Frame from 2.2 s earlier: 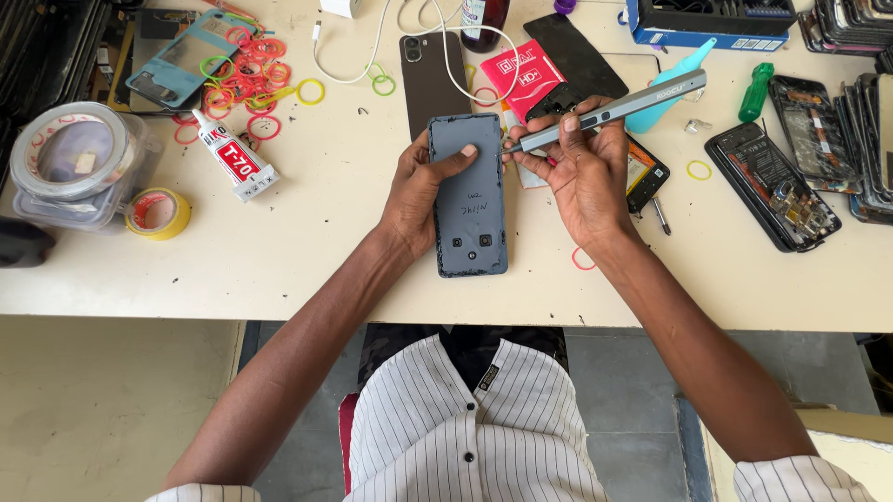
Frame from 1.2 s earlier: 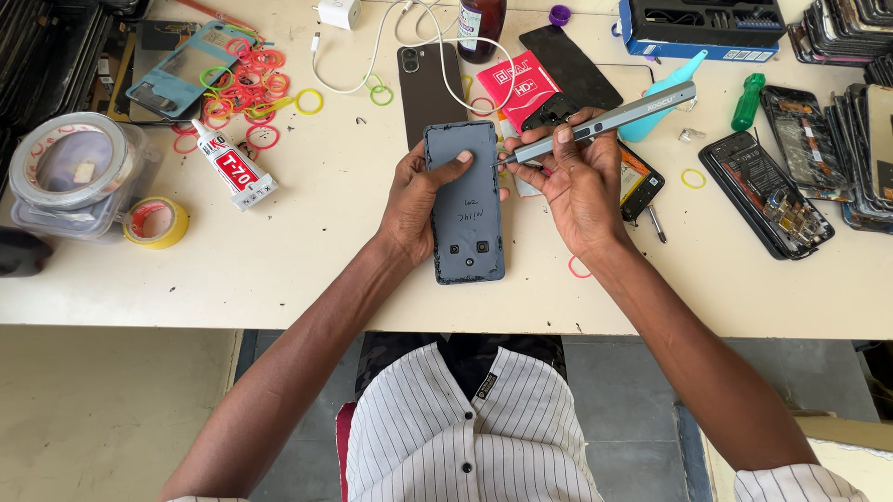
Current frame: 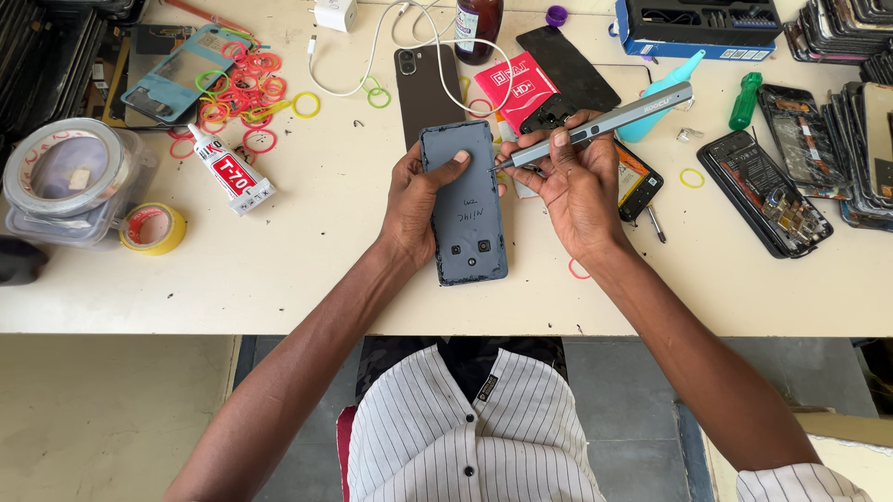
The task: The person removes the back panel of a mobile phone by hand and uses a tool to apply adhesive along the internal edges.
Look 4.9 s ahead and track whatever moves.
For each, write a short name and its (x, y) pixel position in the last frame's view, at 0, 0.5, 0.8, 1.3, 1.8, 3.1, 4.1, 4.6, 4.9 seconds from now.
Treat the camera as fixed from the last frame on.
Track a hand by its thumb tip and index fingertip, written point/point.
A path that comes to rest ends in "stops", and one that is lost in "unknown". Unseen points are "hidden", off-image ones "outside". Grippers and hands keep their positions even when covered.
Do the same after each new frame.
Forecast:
left hand: (468, 155)/(468, 143) (468, 155)/(470, 144) (467, 155)/(468, 141) (468, 157)/(469, 140) (468, 157)/(467, 131) (460, 154)/(462, 128) (460, 152)/(460, 126) (457, 152)/(459, 129) (458, 154)/(459, 136)

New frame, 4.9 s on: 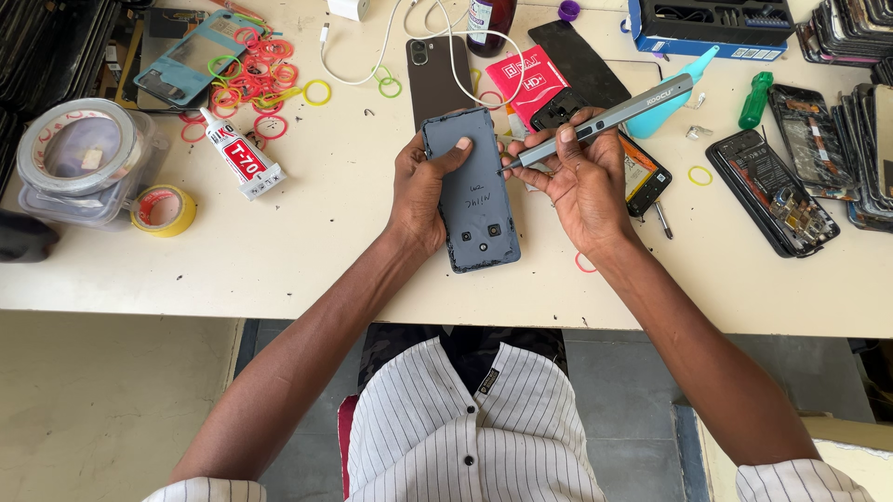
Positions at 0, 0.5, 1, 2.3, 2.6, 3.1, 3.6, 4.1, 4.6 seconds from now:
blue-grey phone back panel: (472, 190) (472, 190) (472, 190) (479, 203) (480, 203) (485, 203) (482, 213) (478, 230) (488, 219)
grey pen-shaped electric tool: (604, 120) (604, 121) (602, 122) (602, 126) (603, 127) (603, 123) (625, 111) stops
left hand: (470, 143)/(471, 125) (469, 142)/(471, 118) (469, 141)/(471, 119) (483, 166)/(492, 145) (484, 161)/(490, 136) (459, 131)/(495, 136) (503, 166)/(508, 160) (512, 183)/(514, 180) (502, 176)/(490, 139)
right hand: (563, 128)/(570, 122) (564, 128)/(567, 123) (564, 130)/(569, 122) (587, 120)/(575, 127) (584, 124)/(574, 130) (581, 124)/(575, 128) (600, 111)/(596, 87) (584, 123)/(585, 107) (585, 120)/(590, 109)

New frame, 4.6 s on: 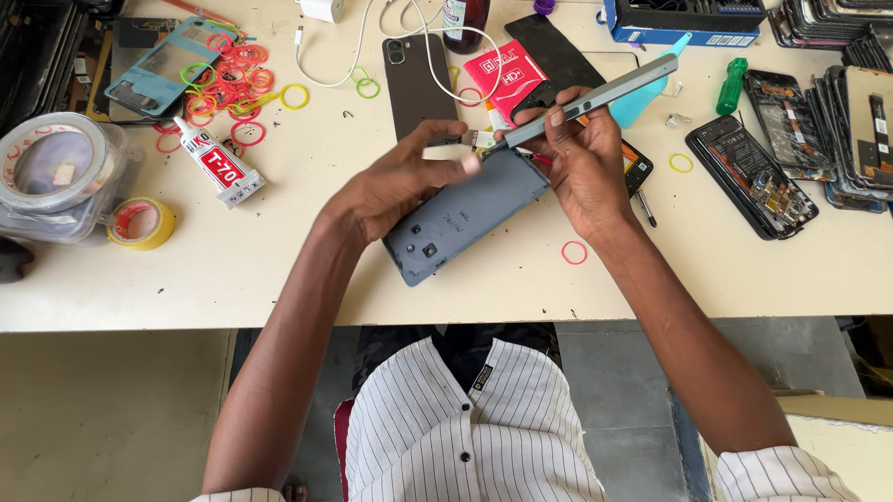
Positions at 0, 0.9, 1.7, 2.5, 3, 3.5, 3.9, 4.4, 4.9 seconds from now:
blue-grey phone back panel: (465, 213) (449, 128) (421, 155) (413, 155) stops
grey pen-shaped electric tool: (590, 102) (628, 103) (614, 99) (602, 100) (603, 103) (602, 104) (597, 104) stops
left hand: (474, 168)/(463, 133) (450, 137)/(427, 79) (485, 170)/(460, 110) (480, 169)/(452, 114) (479, 170)/(450, 116) (477, 167)/(449, 118) (473, 163)/(444, 112) stops
right hand: (554, 109)/(559, 98) (584, 99)/(593, 89) (582, 93)/(577, 96) (565, 96)/(569, 98) (567, 101)/(568, 99) (566, 100)/(567, 100) (561, 104)/(561, 104) stops

